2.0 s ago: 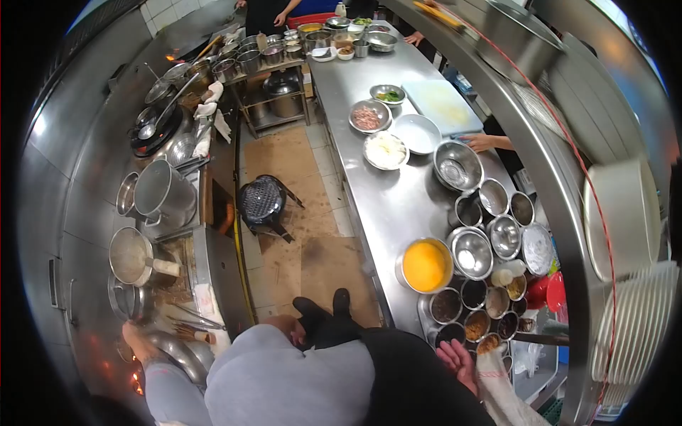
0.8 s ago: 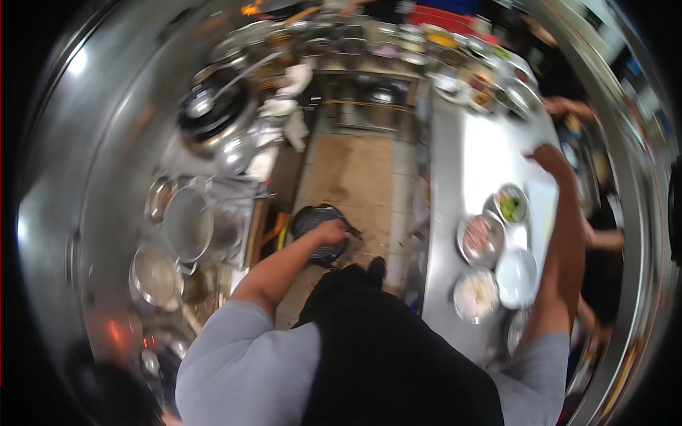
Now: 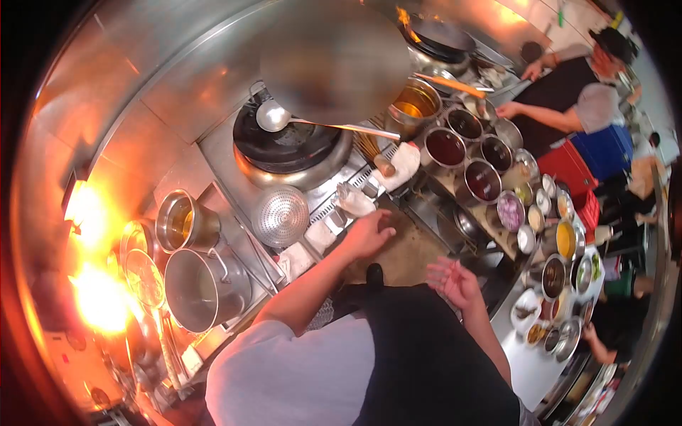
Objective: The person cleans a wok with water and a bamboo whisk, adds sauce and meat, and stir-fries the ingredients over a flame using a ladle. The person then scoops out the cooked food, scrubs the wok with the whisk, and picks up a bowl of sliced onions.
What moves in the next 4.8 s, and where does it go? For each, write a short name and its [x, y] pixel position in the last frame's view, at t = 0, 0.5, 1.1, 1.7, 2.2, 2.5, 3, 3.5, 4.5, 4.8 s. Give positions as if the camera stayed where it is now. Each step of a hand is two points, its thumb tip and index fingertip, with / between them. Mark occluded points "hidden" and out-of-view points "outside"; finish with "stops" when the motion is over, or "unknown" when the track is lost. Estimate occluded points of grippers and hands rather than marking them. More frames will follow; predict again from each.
long steel ladle: [320, 124] [326, 109] [358, 42] [369, 51] [346, 115] [347, 100] [374, 106] [374, 107] [363, 36] [371, 30]
white cloth: [355, 200] [355, 200] [355, 200] [355, 200] [355, 200] [354, 199] [353, 201] [347, 205] [324, 199] [297, 168]
left hand: [391, 232]/[387, 214] [345, 154]/[322, 139] [350, 153]/[325, 131] [344, 166]/[322, 137] [345, 168]/[320, 142] [355, 189]/[319, 185] [360, 186]/[336, 181] [329, 191]/[338, 186] [314, 180]/[309, 175] [297, 151]/[285, 149]
right hand: [456, 261]/[438, 258] [377, 119]/[361, 132] [364, 68]/[363, 57] [409, 55]/[395, 59] [401, 112]/[380, 115] [376, 145]/[368, 120] [386, 157]/[384, 138] [391, 162]/[387, 152] [369, 49]/[370, 49] [408, 33]/[391, 41]

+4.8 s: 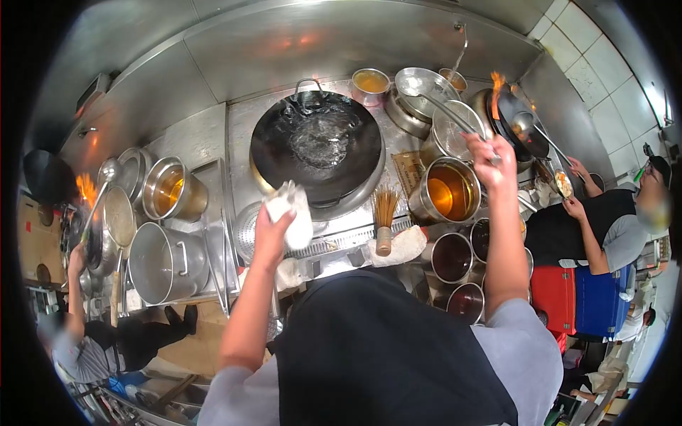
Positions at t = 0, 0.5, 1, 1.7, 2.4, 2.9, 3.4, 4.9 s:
long steel ladle: [450, 115] [408, 161] [402, 170] [405, 184] [401, 201] stops
white cloth: [292, 215] [317, 158] [321, 152] [284, 199] [329, 209] [334, 213] [334, 211] [324, 209]
bamboo whisk: [384, 222] [384, 222] [384, 222] [384, 222] [353, 145] [311, 181] [344, 160] [403, 157]
left hand: [293, 212]/[285, 198] [325, 149]/[310, 142] [324, 137]/[310, 131] [280, 189]/[281, 182] [321, 194]/[324, 196] [327, 200]/[326, 197] [326, 200]/[325, 197] [320, 201]/[317, 197]
right hand: [489, 139]/[465, 133] [490, 222]/[450, 201] [475, 267]/[452, 222] [399, 248]/[407, 226] [372, 155]/[364, 137] [324, 177]/[314, 168] [355, 171]/[344, 161] [406, 191]/[416, 174]

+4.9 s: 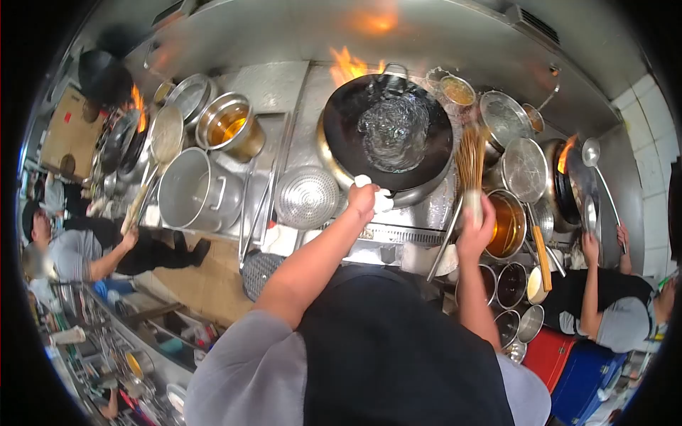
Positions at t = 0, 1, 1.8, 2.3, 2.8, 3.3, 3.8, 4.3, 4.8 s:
white cloth: [376, 196] [335, 172] [350, 194] [368, 231] [370, 243] [370, 256] stops
bamboo whisk: [471, 176] [453, 152] [524, 85] [428, 148] [355, 150] [395, 109] [469, 98] [442, 175] [425, 234]
left hand: [376, 188]/[374, 182] [343, 184]/[332, 166] [354, 185]/[352, 181] [374, 215]/[371, 211] [375, 256]/[364, 230] [384, 226]/[382, 190] [388, 231]/[388, 194] [368, 279]/[381, 266] [376, 324]/[388, 314]
right hand: [465, 209]/[479, 197] [445, 174]/[459, 167] [499, 106]/[519, 101] [435, 158]/[434, 144] [374, 172]/[370, 154] [399, 132]/[405, 115] [457, 131]/[467, 116] [432, 229]/[444, 211] [400, 294]/[423, 283]

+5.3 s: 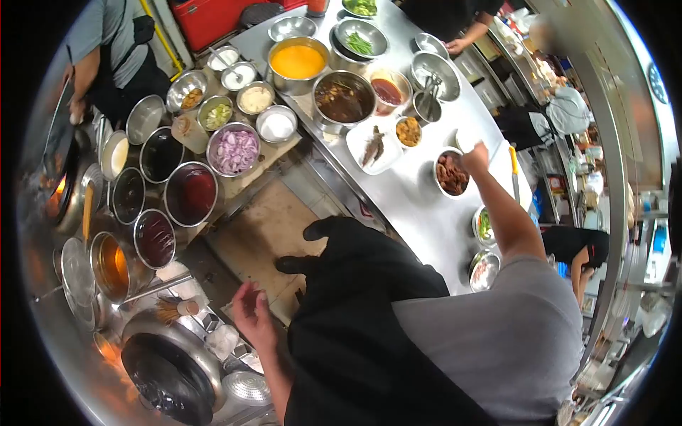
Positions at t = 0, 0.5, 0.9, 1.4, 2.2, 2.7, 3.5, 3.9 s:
long steel ladle: [144, 293] [144, 293] [144, 293] [144, 293] [146, 325] [170, 339] [167, 296] [135, 275]
steel bowl of meat pieces: [451, 173] [452, 171] [390, 180] [253, 387] [267, 404] [256, 403] [272, 386] [256, 414]
left hand: [260, 294]/[248, 283] [284, 257]/[271, 246] [291, 262]/[280, 253] [274, 348]/[270, 341] [290, 373]/[285, 369] [280, 389]/[270, 382] [292, 380]/[282, 369] [287, 386]/[279, 380]
right hand: [458, 155]/[468, 149] [468, 171]/[468, 174] [408, 165]/[408, 160] [237, 298]/[241, 290] [175, 325]/[175, 323] [239, 336]/[224, 333] [242, 317]/[214, 304] [182, 298]/[158, 277]

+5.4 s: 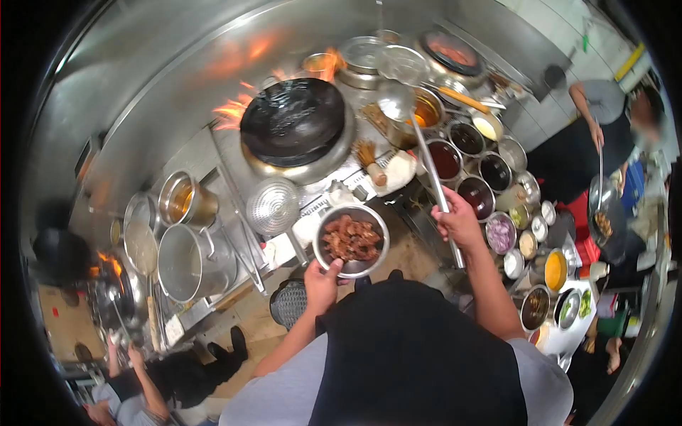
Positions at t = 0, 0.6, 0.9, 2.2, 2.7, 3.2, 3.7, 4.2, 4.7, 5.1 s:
long steel ladle: [424, 160] [497, 227] [530, 307] [543, 405] [514, 416] [519, 420] [526, 425] stops
steel bowl of meat pieces: [351, 241] [402, 203] [453, 209] [468, 381] stops
clear tub of red sauce: [539, 338] [539, 338] [539, 338] [539, 338] [534, 343] [538, 344] [543, 356] [541, 360] stops
left hand: [339, 259]/[339, 256] [382, 213]/[377, 208] [428, 209]/[426, 206] [536, 339]/[535, 333] [545, 331]/[547, 323] [551, 333]/[553, 328] [556, 343]/[557, 339] [555, 348]/[558, 346] stops
right hand: [436, 212]/[437, 186] [474, 264]/[462, 235] [481, 362]/[476, 329] outside/[500, 417] outside outside outside stops

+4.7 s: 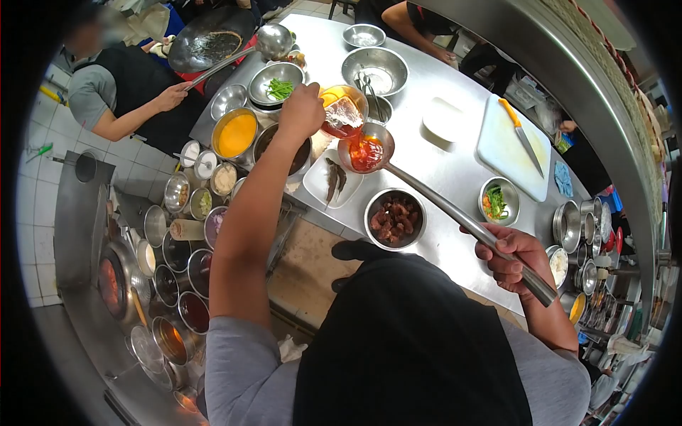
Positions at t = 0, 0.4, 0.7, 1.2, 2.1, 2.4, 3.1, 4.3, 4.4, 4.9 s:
long steel ladle: [439, 202] [443, 202] [442, 202] [443, 185] [304, 222] [236, 285] [260, 398] [239, 423] [235, 420] [232, 415]
steel bowl of meat pieces: [394, 219] [394, 219] [394, 219] [394, 219] [388, 222] [329, 243] [267, 384] outside outside outside
clear tub of red sauce: [342, 111] [340, 109] [342, 107] [325, 117] [319, 123] [319, 123] [319, 123] hidden hidden hidden
left hand: [318, 100]/[315, 95] [318, 100]/[314, 95] [320, 98]/[315, 94] [308, 112]/[303, 116] [372, 223]/[362, 226] [319, 255]/[317, 260] [282, 390]/[284, 389] outside outside outside
right hand: [505, 242]/[476, 229] [507, 240]/[477, 227] [507, 239]/[476, 226] [521, 244]/[485, 224] [428, 265]/[382, 243] [311, 289]/[290, 283] [281, 402]/[273, 397] [254, 418]/[244, 415] [255, 411]/[242, 408] [250, 397]/[234, 400]

